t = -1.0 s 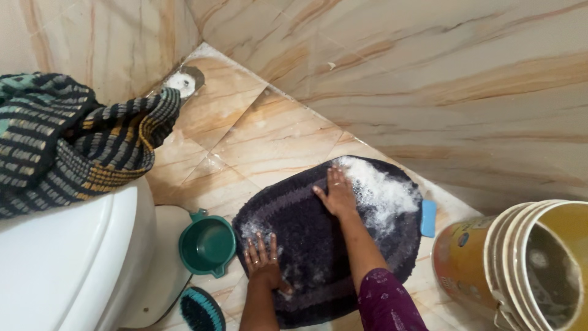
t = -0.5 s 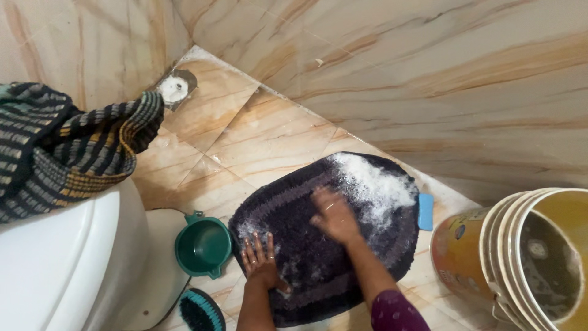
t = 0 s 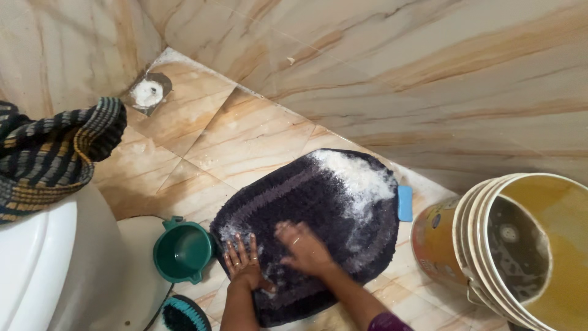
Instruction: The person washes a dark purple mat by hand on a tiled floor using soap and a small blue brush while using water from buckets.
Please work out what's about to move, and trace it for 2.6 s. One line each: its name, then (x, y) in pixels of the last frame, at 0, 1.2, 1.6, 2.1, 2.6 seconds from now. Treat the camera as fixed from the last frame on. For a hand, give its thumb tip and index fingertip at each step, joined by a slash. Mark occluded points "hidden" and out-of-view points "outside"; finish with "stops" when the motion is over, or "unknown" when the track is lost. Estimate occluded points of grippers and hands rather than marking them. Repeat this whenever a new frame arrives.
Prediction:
right hand: (279, 261)/(279, 228) (287, 291)/(290, 251) (322, 237)/(340, 211) (352, 226)/(374, 204) (346, 227)/(377, 217)

